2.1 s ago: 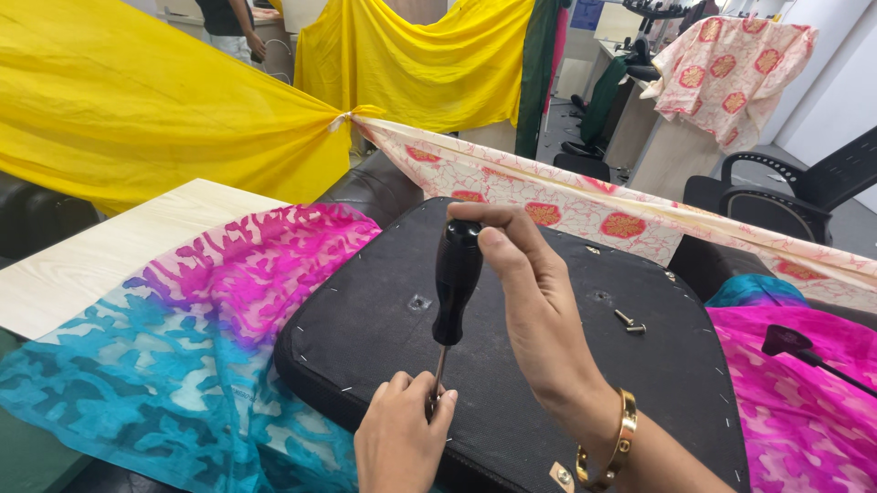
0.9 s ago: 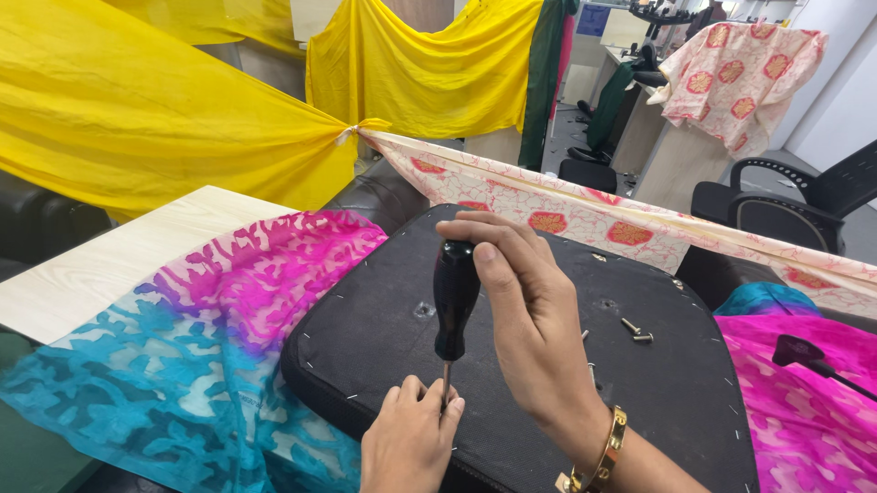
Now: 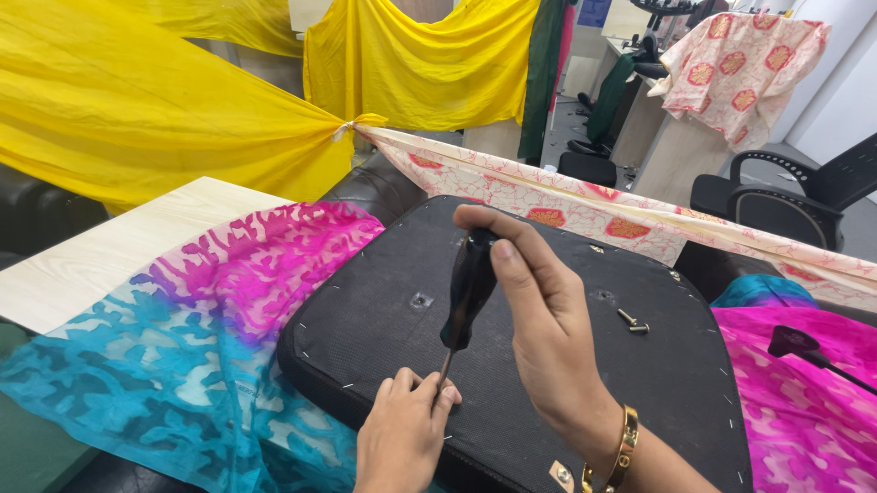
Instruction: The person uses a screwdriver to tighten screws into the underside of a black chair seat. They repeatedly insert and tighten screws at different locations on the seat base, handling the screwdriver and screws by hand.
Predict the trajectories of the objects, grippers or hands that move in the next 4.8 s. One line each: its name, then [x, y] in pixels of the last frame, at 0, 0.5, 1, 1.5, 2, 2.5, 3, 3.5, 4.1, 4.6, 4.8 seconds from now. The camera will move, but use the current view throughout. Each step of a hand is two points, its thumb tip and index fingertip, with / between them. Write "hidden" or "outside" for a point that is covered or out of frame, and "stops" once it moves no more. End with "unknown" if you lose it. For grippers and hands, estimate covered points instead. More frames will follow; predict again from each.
left hand: [452, 388]/[450, 395] [460, 386]/[457, 395] [460, 388]/[454, 394] [458, 381]/[446, 392] [457, 384]/[446, 393] [460, 385]/[445, 388] [462, 389]/[448, 392] [457, 390]/[449, 387] [478, 319]/[443, 288] [497, 320]/[442, 253] [481, 318]/[430, 268]
right hand: [504, 250]/[466, 225] [455, 254]/[485, 235] [460, 264]/[453, 231] [456, 265]/[442, 224] [484, 262]/[471, 214] [472, 259]/[484, 228] [448, 281]/[457, 241] [480, 257]/[473, 224] [449, 268]/[466, 235] [467, 279]/[484, 236] [469, 293]/[479, 232]

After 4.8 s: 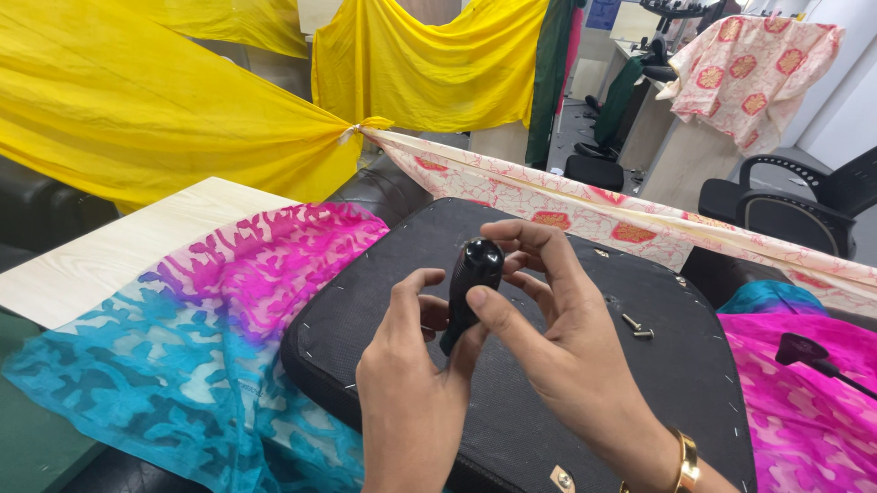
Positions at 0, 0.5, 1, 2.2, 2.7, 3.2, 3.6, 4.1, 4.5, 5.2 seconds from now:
black-handled screwdriver: [462, 314] [466, 317] [472, 318] [471, 313] [479, 310] [484, 308] [478, 308] [481, 299] [486, 311] [484, 315]
left hand: [486, 325]/[435, 273] [491, 324]/[446, 294] [504, 327]/[453, 291] [513, 323]/[471, 272] [517, 308]/[488, 277] [509, 310]/[483, 283] [514, 313]/[487, 279] [513, 298]/[487, 277] [512, 329]/[486, 300] [520, 326]/[500, 291]
right hand: [474, 300]/[485, 239] [473, 285]/[503, 246] [473, 285]/[508, 241] [470, 281]/[484, 242] [494, 268]/[488, 225] [502, 260]/[481, 226] [489, 264]/[484, 222] [489, 248]/[498, 214] [468, 261]/[493, 225] [468, 259]/[488, 233]

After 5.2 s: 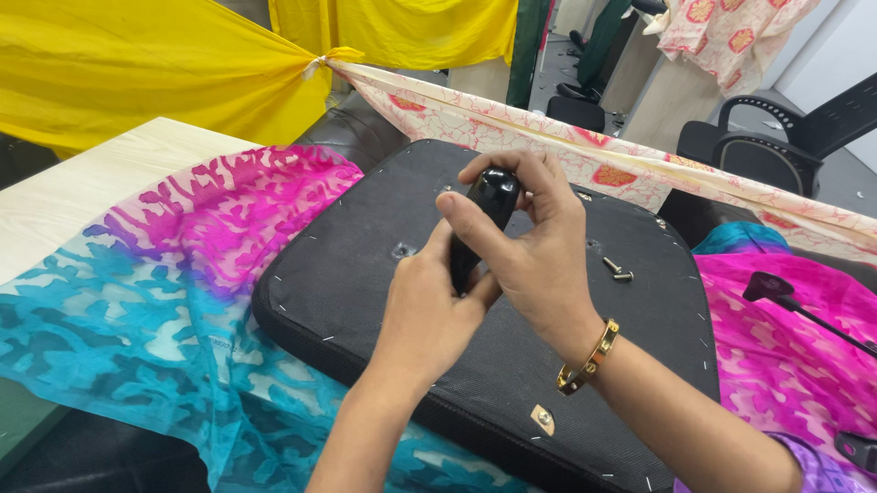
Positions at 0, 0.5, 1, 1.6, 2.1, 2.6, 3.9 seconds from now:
black-handled screwdriver: [463, 263] [446, 266] [457, 256] [445, 251] [445, 257] [445, 259] [464, 266]
left hand: [500, 274]/[480, 239] [493, 257]/[475, 247] [503, 246]/[499, 248] [495, 256]/[479, 274] [495, 247]/[481, 266] [499, 248]/[481, 264] [518, 259]/[506, 266]
right hand: [445, 203]/[466, 174] [433, 232]/[445, 174] [459, 219]/[463, 168] [465, 209]/[454, 180] [482, 214]/[453, 184] [474, 215]/[441, 186] [451, 227]/[474, 187]

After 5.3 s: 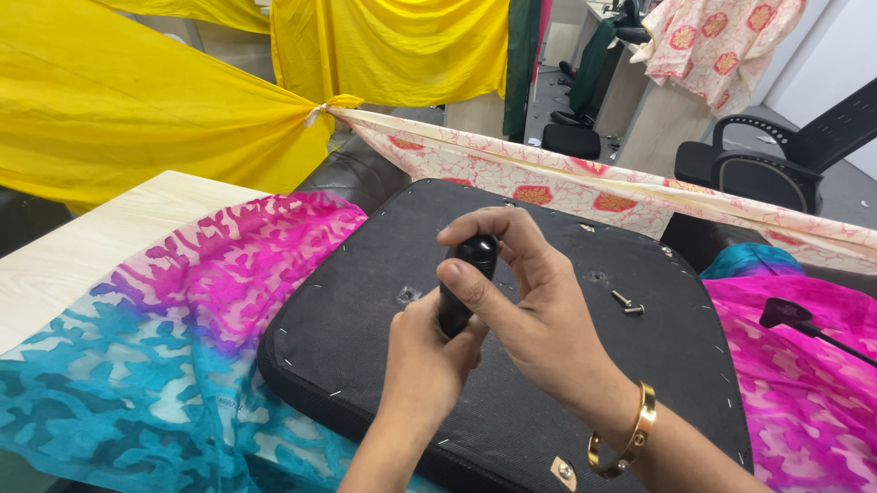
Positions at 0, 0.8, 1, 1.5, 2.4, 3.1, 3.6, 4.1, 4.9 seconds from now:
left hand: [487, 308]/[481, 328] [497, 305]/[482, 345] [494, 309]/[482, 342] [492, 306]/[476, 349] [488, 303]/[475, 341] [491, 312]/[478, 345] [491, 313]/[471, 334] [446, 410]/[433, 393] [447, 404]/[442, 401]
right hand: [442, 269]/[442, 235] [501, 272]/[448, 243] [464, 289]/[465, 245] [475, 283]/[460, 254] [476, 263]/[463, 236] [456, 268]/[470, 230] [445, 279]/[467, 231] [486, 271]/[461, 221] [457, 276]/[483, 233]

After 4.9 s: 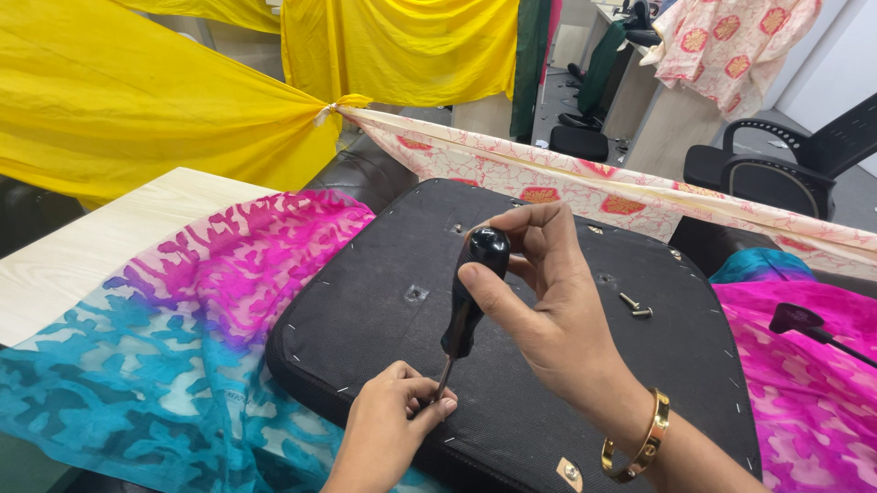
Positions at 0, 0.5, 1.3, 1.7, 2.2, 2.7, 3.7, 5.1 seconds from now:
right hand: [467, 273]/[493, 231] [485, 259]/[469, 221] [455, 280]/[463, 239] [476, 266]/[449, 230] [467, 264]/[466, 229] [435, 297]/[447, 245] [480, 264]/[455, 208] [454, 260]/[422, 227]

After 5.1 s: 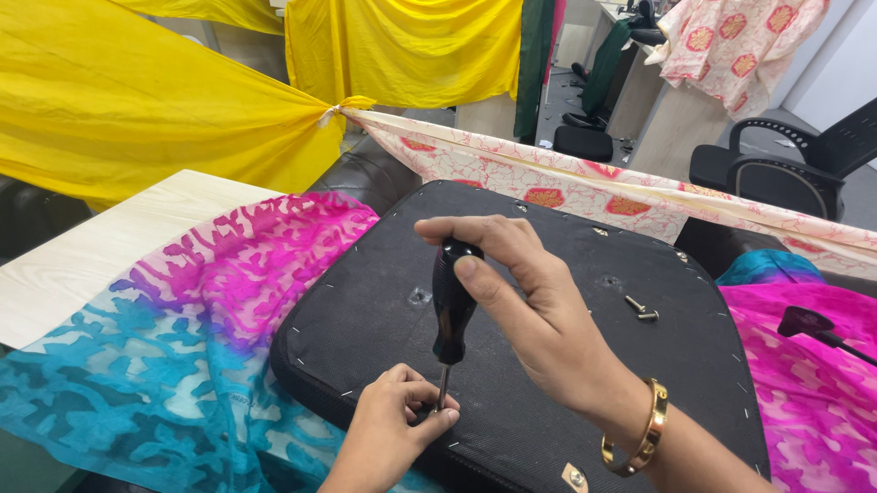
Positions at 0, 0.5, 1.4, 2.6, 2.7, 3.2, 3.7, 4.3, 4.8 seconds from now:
black-handled screwdriver: [452, 325] [457, 325] [458, 323] [471, 330] [471, 333] [466, 326] [470, 327] [463, 329] [453, 329]
right hand: [459, 265]/[428, 232] [490, 261]/[446, 234] [482, 267]/[466, 236] [490, 278]/[463, 226] [504, 275]/[467, 225] [462, 278]/[471, 239] [455, 276]/[481, 235] [449, 279]/[474, 240] [450, 284]/[461, 248]

